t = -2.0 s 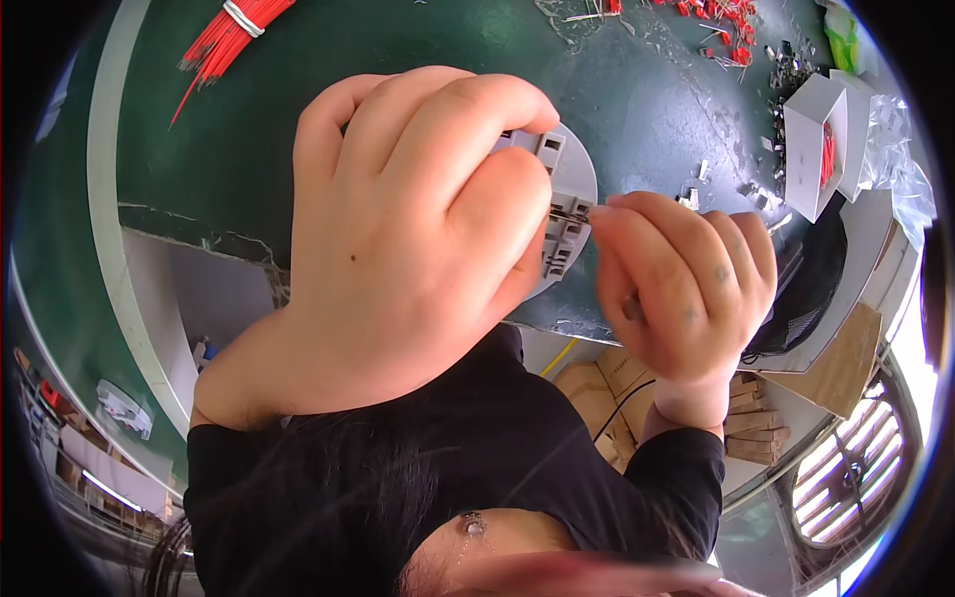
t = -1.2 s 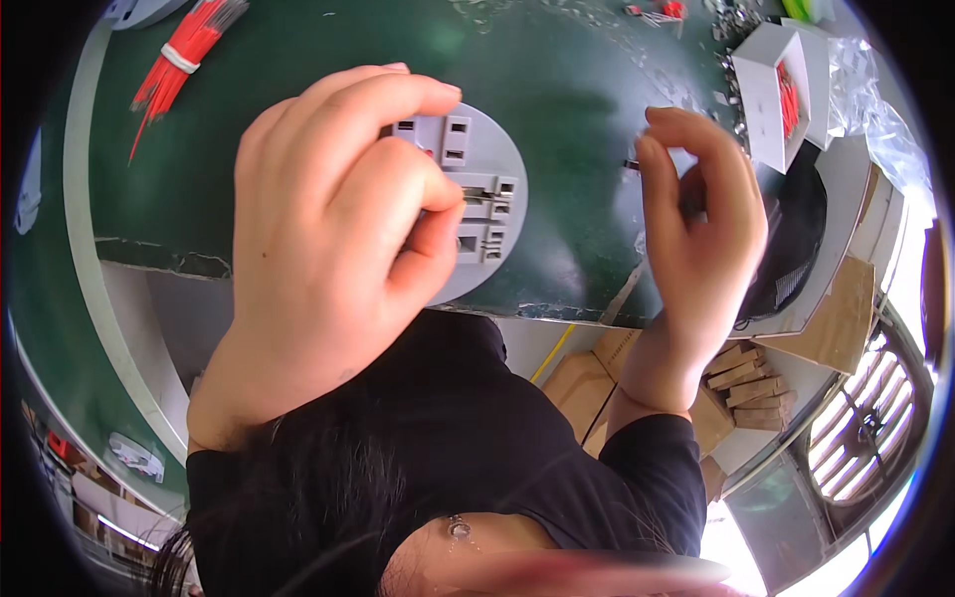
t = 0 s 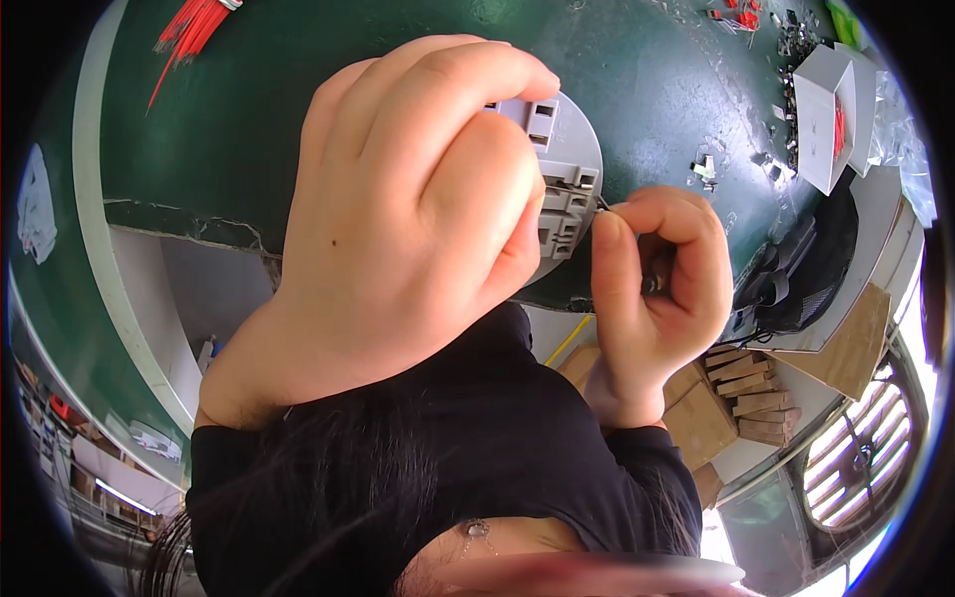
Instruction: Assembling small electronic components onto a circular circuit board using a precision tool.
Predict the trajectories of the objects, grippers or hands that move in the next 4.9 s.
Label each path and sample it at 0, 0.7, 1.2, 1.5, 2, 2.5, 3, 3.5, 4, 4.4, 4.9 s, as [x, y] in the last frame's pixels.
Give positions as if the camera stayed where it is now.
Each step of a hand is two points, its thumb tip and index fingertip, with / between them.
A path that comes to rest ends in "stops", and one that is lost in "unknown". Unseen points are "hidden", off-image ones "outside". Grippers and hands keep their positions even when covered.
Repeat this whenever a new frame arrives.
round gray plastic base: [510, 188] [474, 190] [483, 176] [471, 185] [463, 183] [460, 155] [483, 128] [167, 85] hidden hidden hidden
round gray plastic base: [36, 206] [36, 206] [36, 206] [36, 206] [36, 206] [36, 206] [36, 206] [36, 206] hidden [496, 95] [488, 66]
thin dark-handled precision tool: [654, 275] [622, 287] [622, 274] [656, 287] [754, 332] [623, 251] [670, 177] [744, 263] [714, 212] [700, 192] [731, 203]
left hand: [489, 178]/[503, 174] [468, 175]/[475, 177] [469, 174]/[480, 171] [466, 184]/[460, 171] [482, 164]/[481, 138] [459, 204]/[490, 146] [460, 254]/[542, 122] [318, 176]/[200, 41] unknown
right hand: [577, 213]/[613, 223] [560, 216]/[589, 221] [601, 209]/[600, 192] [576, 247]/[547, 196] [812, 506]/[735, 432] [790, 483]/[681, 408] [872, 415]/[720, 317] [898, 453]/[807, 451] [848, 331]/[798, 327] [685, 131]/[690, 118] [691, 132]/[729, 118]

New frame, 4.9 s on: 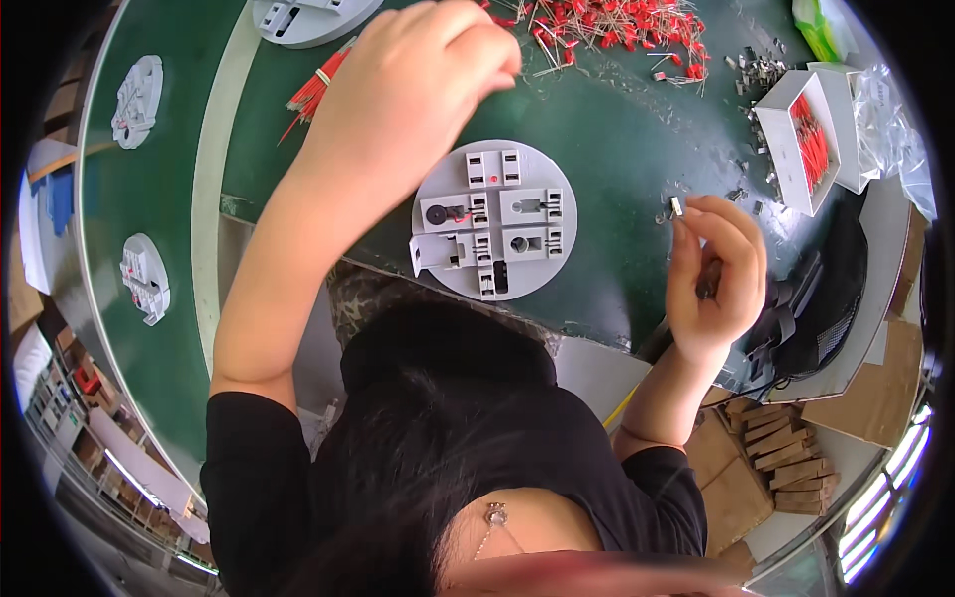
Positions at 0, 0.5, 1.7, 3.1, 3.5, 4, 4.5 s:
round gray plastic base: [494, 219] [484, 218] [475, 176] [441, 168] [448, 167] [441, 171] [449, 179]
thin dark-handled precision tool: [707, 281] [573, 331] [618, 291] [548, 244] [523, 235] [576, 238] hidden
small component with wire leads: hidden [519, 210] [516, 172] hidden [487, 166] [486, 167] [486, 180]
small silver metal clip: [675, 206] [538, 252] hidden [520, 184] [518, 179] [515, 175] hidden
left hand: [490, 79]/[493, 65] [484, 216]/[489, 203] [464, 172]/[482, 158] [437, 180]/[438, 162] [440, 172]/[444, 156] [444, 174]/[438, 161] [440, 177]/[440, 166]
right hand: [672, 224]/[692, 208] [555, 276]/[541, 253] [549, 257]/[545, 219] [554, 194]/[526, 173] [544, 183]/[517, 163] [545, 197]/[523, 172] [553, 234]/[530, 183]

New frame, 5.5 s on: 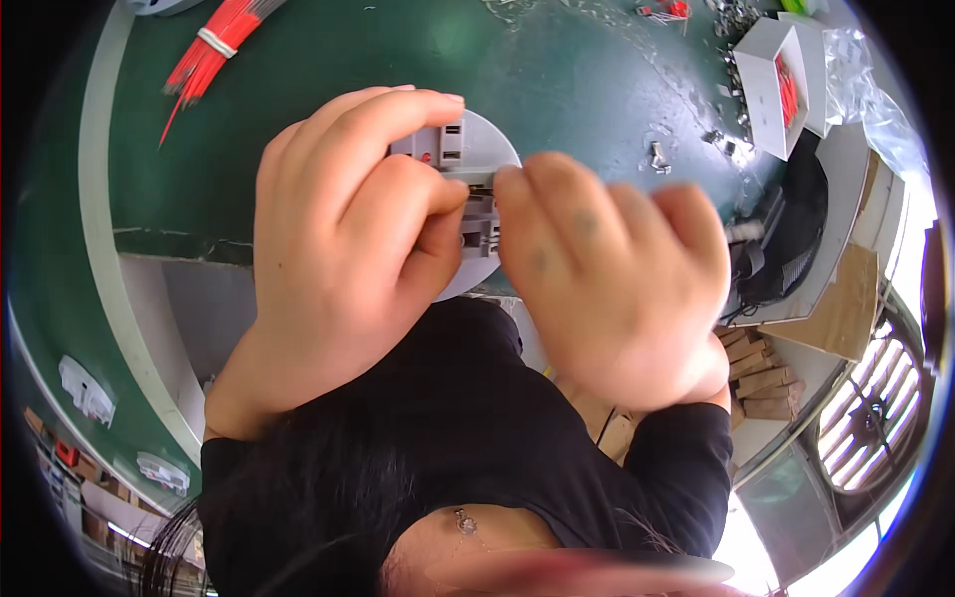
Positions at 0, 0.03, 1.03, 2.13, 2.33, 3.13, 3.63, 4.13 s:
round gray plastic base: [433, 203] [438, 203] [444, 189] [449, 199] [456, 202] [463, 191] stops
thin dark-handled precision tool: hidden hidden [598, 253] [723, 238] [712, 237] [619, 262] [601, 257] [596, 266]
small component with wire leads: [477, 190] [482, 192] [494, 182] [485, 189] [495, 192] [501, 191] stops
left hand: [421, 198]/[433, 195] [419, 198]/[430, 194] [430, 186]/[439, 181] [424, 186]/[446, 186] [425, 187]/[447, 187] [442, 193]/[456, 186] stops
right hand: [562, 214]/[524, 190] [565, 213]/[528, 187] [553, 202]/[543, 174] [692, 189]/[699, 170] [679, 193]/[686, 175] [543, 226]/[569, 210] [536, 220]/[568, 217] [532, 224]/[560, 217]

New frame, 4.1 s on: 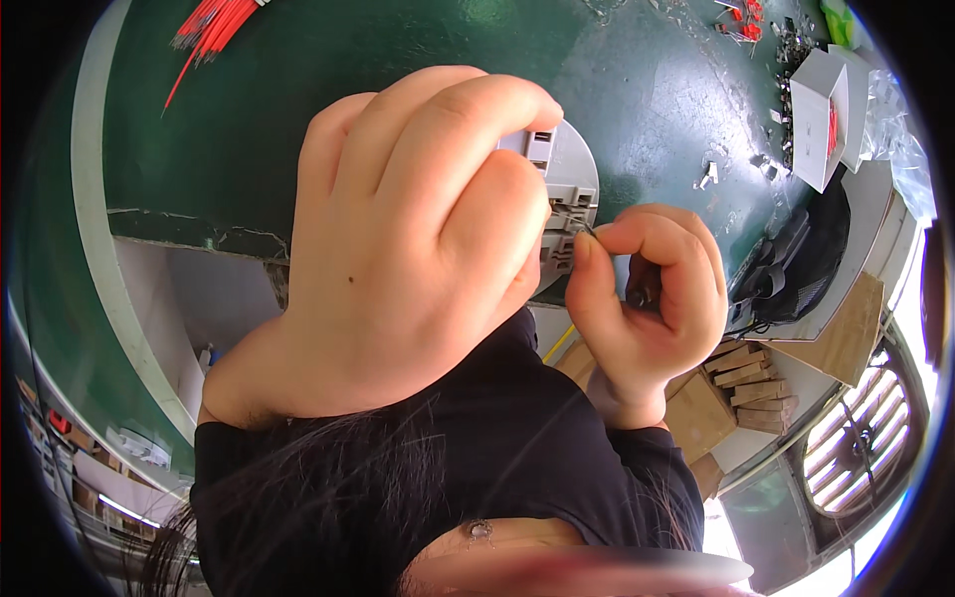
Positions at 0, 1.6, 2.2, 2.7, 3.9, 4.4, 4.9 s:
round gray plastic base: [510, 206] [503, 211] [494, 216] hidden [455, 206] [105, 444] [105, 444]
round gray plastic base: [142, 446] [142, 446] [142, 446] [142, 446] [142, 446] [142, 446] [102, 502]
thin dark-handled precision tool: [642, 291] [659, 286] [651, 298] [643, 309] [739, 330] [707, 325] [681, 322]
left hand: [482, 203]/[507, 197] [472, 199]/[491, 201] [471, 201]/[486, 208] unknown
right hand: [573, 238]/[610, 236] [589, 230]/[594, 215] [655, 337]/[633, 317] [791, 534]/[717, 478] unknown

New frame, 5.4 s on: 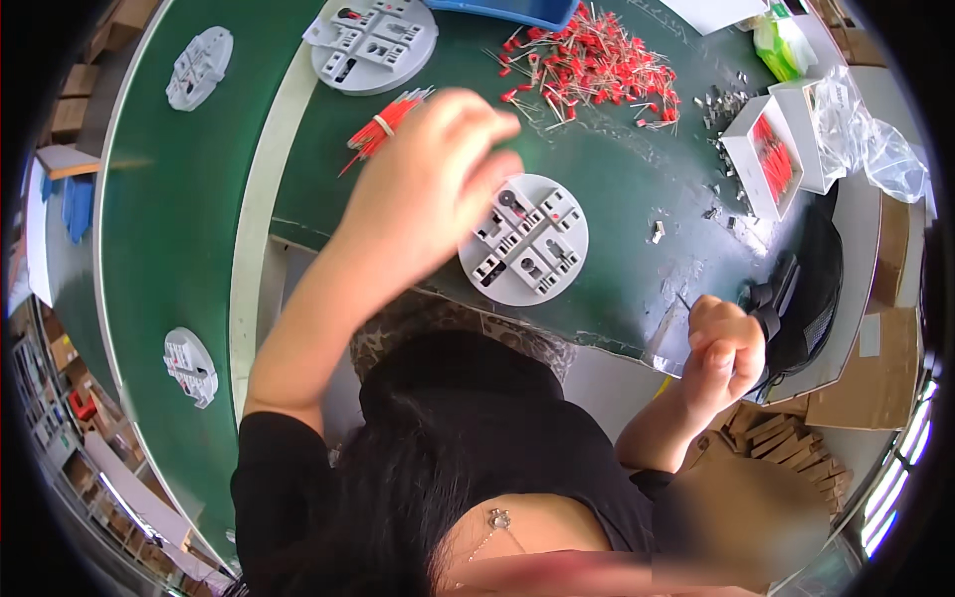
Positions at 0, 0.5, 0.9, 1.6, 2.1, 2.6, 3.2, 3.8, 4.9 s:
round gray plastic base: [522, 239] [522, 239] [522, 239] [520, 219] [517, 216] [530, 216] [534, 200] stops
thin dark-handled precision tool: [691, 309] [697, 267] [683, 245] [596, 318] [595, 312] [639, 286] [630, 273] [645, 280] [690, 235]
small red two-lead component: hidden hidden hidden hidden hidden [525, 186] [559, 238] [583, 263] [658, 194]
small component with wire leads: hidden hidden [532, 129] [518, 111] [527, 86] [524, 197] [556, 238] [575, 263] [535, 197]
left hand: [513, 185]/[513, 135] [532, 82]/[548, 76] [498, 110]/[510, 92] [497, 122]/[506, 109] [510, 100]/[511, 80] [496, 204]/[501, 181] [539, 248]/[540, 215] [559, 276]/[553, 234] [525, 214]/[525, 188]
right hand: [702, 354]/[696, 345] [676, 235]/[678, 223] [657, 224]/[663, 218] [578, 281]/[563, 253] [580, 274]/[563, 245] [587, 245]/[588, 210] [566, 237]/[559, 208] [562, 251]/[569, 228] [662, 206]/[664, 185]

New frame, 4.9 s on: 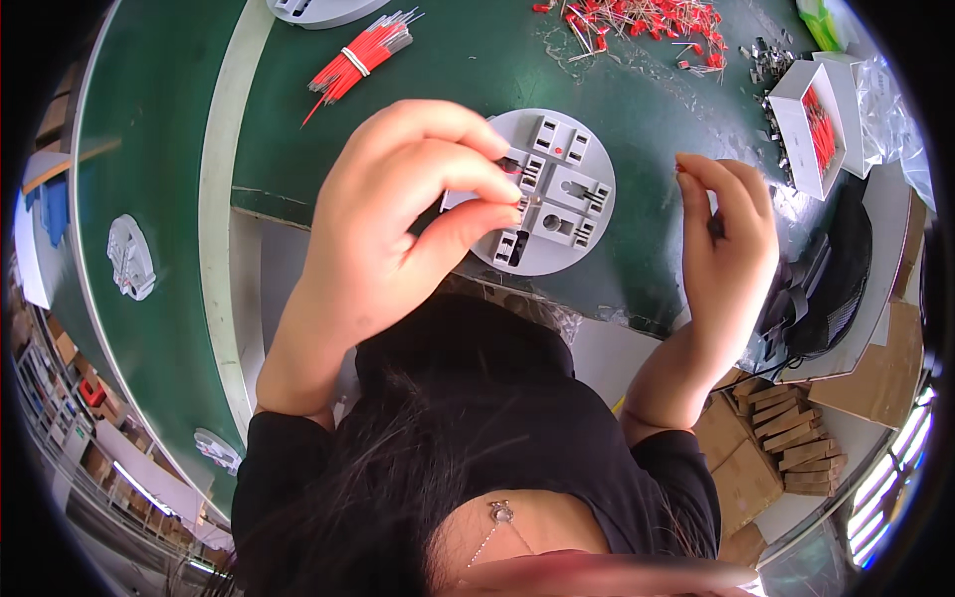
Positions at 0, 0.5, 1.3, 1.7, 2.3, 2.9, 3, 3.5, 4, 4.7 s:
round gray plastic base: [531, 191] [506, 204] [497, 199] [499, 198] [499, 198] [504, 180] [505, 174] [515, 170] [480, 180] [516, 188]
thin dark-handled precision tool: [716, 225] [669, 295] [656, 282] [655, 280] [647, 281] [600, 292] [622, 280] [723, 245] [777, 224] [648, 256]
small red two-lead component: [680, 169] [649, 136] stops
small component with wire leads: [522, 204] [552, 203] [535, 200] [544, 199] [543, 192] [541, 185] [545, 179] [555, 172] [510, 179] [548, 184]
small silver metal clip: hidden hidden [595, 211] [593, 222] [588, 221] [561, 201] [564, 192] [571, 189] stops
left hand: [512, 222]/[507, 200] [510, 212]/[513, 196] [491, 210]/[504, 190] [483, 202]/[494, 192] [481, 209]/[499, 188] [484, 190]/[504, 170] [489, 182]/[508, 163] [498, 175]/[516, 161] [458, 170]/[476, 163] [493, 184]/[508, 175]
right hand: [685, 185]/[689, 160] [611, 243]/[621, 220] [616, 226]/[613, 211] [606, 227]/[604, 204] [614, 225]/[591, 203] [605, 229]/[581, 193] [607, 221]/[589, 185] [608, 228]/[586, 195] [762, 188]/[765, 172] [582, 212]/[608, 202]

